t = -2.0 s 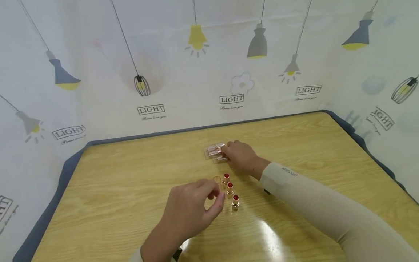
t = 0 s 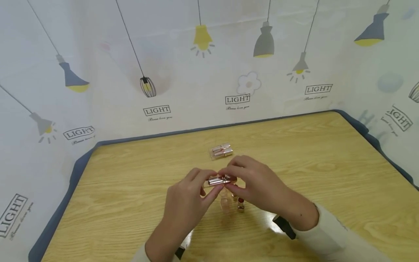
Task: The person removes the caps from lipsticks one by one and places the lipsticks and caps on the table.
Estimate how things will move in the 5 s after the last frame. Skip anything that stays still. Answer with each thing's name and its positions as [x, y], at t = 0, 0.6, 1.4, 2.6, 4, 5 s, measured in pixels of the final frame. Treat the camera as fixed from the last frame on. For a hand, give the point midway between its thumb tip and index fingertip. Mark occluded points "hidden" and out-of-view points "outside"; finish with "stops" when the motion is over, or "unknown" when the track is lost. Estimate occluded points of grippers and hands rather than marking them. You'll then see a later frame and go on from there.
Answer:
rose-gold lipstick: [222, 180] [222, 181] [227, 182] [230, 189] [247, 166] [237, 167]
clear pink lipstick cap: [213, 182] [213, 184] [218, 183] [219, 191] [202, 167] [219, 172]
left hand: [220, 178] [221, 180] [224, 181] [222, 190] [207, 167] [221, 172]
right hand: [223, 179] [226, 181] [229, 181] [231, 191] [246, 168] [237, 170]

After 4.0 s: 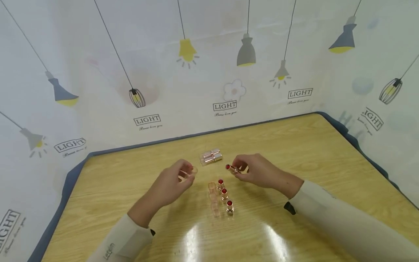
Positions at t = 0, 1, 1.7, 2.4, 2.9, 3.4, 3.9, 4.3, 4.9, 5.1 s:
rose-gold lipstick: [233, 170] [224, 170] [221, 174] [217, 172] stops
clear pink lipstick cap: [191, 172] [207, 177] stops
rose-gold lipstick: [213, 158] [213, 158] [213, 158] [213, 158] [211, 158] [212, 156] [213, 157] [216, 157] [220, 152] [224, 154]
clear pink lipstick cap: [207, 160] [207, 160] [207, 160] [207, 160] [206, 160] [207, 158] [207, 158] [210, 158] [212, 151] [216, 153]
left hand: [196, 172] [210, 177] [211, 176] [203, 175] [196, 178] [200, 182] [202, 182] [208, 176] [209, 171] [207, 171]
right hand: [233, 171] [226, 173] [223, 176] [224, 166] [217, 157] [215, 157] [217, 157] [220, 157] [223, 155] [225, 157]

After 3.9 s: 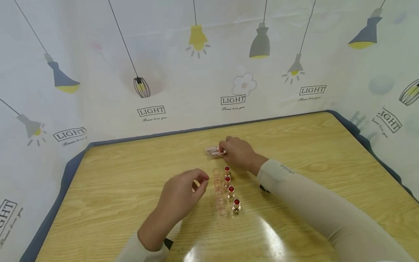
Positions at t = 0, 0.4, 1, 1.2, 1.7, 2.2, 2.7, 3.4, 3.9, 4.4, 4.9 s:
rose-gold lipstick: [220, 154] [223, 154] [228, 149] [234, 152] [230, 174] [227, 181] [227, 182] [226, 181] [227, 181] [235, 173] [236, 169]
clear pink lipstick cap: [213, 154] [216, 154] [221, 147] [225, 150] [219, 173] [217, 182] [216, 182] [216, 182] [216, 182] [209, 172] [202, 154]
left hand: [209, 179] [217, 174] [219, 170] [216, 169] [222, 171] [226, 180] [226, 181] [225, 180] [224, 181] [215, 170] [209, 154]
right hand: [223, 153] [226, 154] [231, 152] [234, 154] [230, 173] [229, 180] [230, 182] [230, 181] [231, 181] [237, 175] [238, 170]

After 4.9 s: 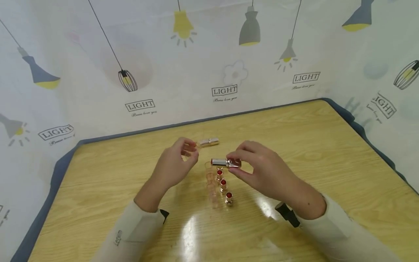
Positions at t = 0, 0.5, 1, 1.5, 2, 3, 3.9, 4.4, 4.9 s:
rose-gold lipstick: [226, 163] [228, 158] [227, 159] [227, 159] [226, 159] [220, 148] [216, 153] stops
clear pink lipstick cap: [192, 148] [203, 150] [205, 154] stops
left hand: [200, 149] [207, 151] [208, 154] [209, 156] [199, 153] [200, 162] [194, 160] stops
right hand: [228, 164] [229, 161] [229, 162] [229, 162] [228, 163] [222, 151] [219, 156] [216, 143] [212, 141]

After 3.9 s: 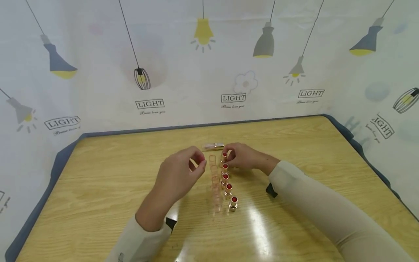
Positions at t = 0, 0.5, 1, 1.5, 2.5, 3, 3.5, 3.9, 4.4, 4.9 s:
rose-gold lipstick: [215, 146] [215, 146] [215, 145] [215, 145] [228, 165] [227, 176] [229, 176] [226, 179] [222, 182] [221, 183]
clear pink lipstick cap: [209, 147] [209, 147] [209, 146] [209, 147] [219, 164] [217, 176] [219, 177] [215, 180] [212, 183] [210, 183]
left hand: [205, 162] [206, 162] [206, 162] [207, 163] [222, 162] [227, 174] [230, 175] [225, 179] [221, 182] [220, 182]
right hand: [224, 160] [222, 147] [218, 145] [220, 147] [234, 167] [232, 178] [232, 176] [230, 181] [227, 184] [226, 185]

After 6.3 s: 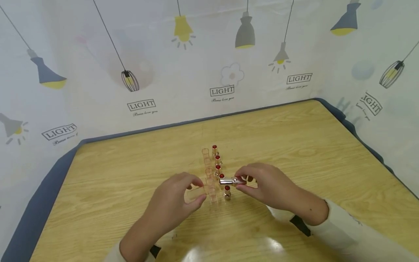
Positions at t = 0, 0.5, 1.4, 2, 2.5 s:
rose-gold lipstick: [233, 181] [235, 184] [236, 191] [233, 200] [233, 204]
clear pink lipstick cap: [195, 191] [200, 190] [209, 196] [212, 201] [213, 204]
left hand: [204, 189] [209, 187] [212, 195] [215, 200] [215, 201]
right hand: [234, 182] [237, 185] [235, 193] [233, 202] [233, 204]

